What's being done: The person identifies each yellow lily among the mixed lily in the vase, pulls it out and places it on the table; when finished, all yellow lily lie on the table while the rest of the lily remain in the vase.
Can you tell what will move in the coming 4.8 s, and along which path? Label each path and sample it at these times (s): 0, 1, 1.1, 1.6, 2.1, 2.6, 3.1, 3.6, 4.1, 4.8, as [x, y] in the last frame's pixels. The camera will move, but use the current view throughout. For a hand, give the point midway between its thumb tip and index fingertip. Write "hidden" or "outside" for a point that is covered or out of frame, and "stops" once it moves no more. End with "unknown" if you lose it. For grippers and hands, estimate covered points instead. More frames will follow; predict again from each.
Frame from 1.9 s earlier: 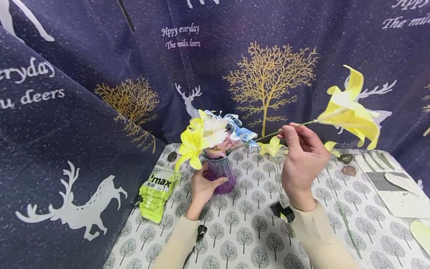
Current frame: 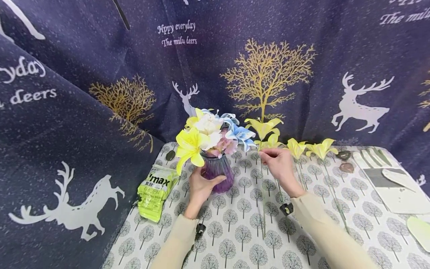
yellow artificial lily: [263, 129] [243, 149] stops
right hand: [259, 152] [245, 167] [245, 167] [244, 167] [245, 162] [223, 169] [203, 158] [200, 155] stops

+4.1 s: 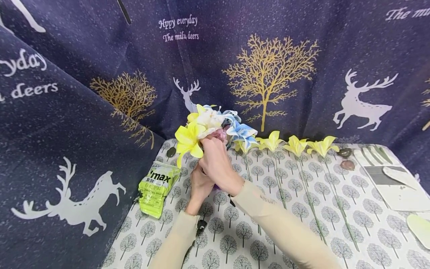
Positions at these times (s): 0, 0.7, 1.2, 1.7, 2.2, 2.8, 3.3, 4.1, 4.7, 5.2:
yellow artificial lily: [189, 140] [187, 143] [192, 137] [218, 131] [264, 123] [333, 127] [373, 133] [362, 167] [355, 178] [354, 176]
right hand: [203, 152] [202, 150] [202, 146] [219, 143] [256, 129] [296, 136] [346, 150] [362, 184] [355, 196] [360, 193]

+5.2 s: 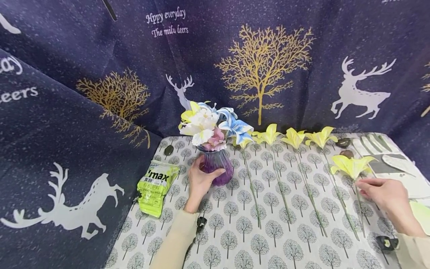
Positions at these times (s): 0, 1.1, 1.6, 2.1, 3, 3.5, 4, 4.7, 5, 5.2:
yellow artificial lily: [189, 112] [189, 112] [189, 112] [189, 112] [189, 112] [189, 112] [189, 112] [189, 112] [184, 118] [183, 122]
right hand: [359, 184] [262, 152] [235, 144] [226, 143] [184, 166] [185, 132] [201, 126] [200, 130] [201, 133] [199, 134]

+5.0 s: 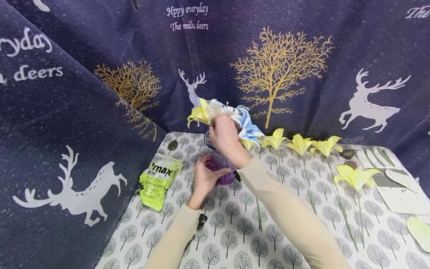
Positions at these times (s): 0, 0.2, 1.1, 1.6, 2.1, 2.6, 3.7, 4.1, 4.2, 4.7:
yellow artificial lily: [200, 114] [198, 117] [187, 133] [200, 120] [229, 112] [276, 111] [382, 120] [334, 138] [333, 142] hidden
right hand: [213, 130] [211, 131] [201, 137] [210, 129] [227, 120] [255, 119] [341, 140] [325, 155] [326, 160] unknown

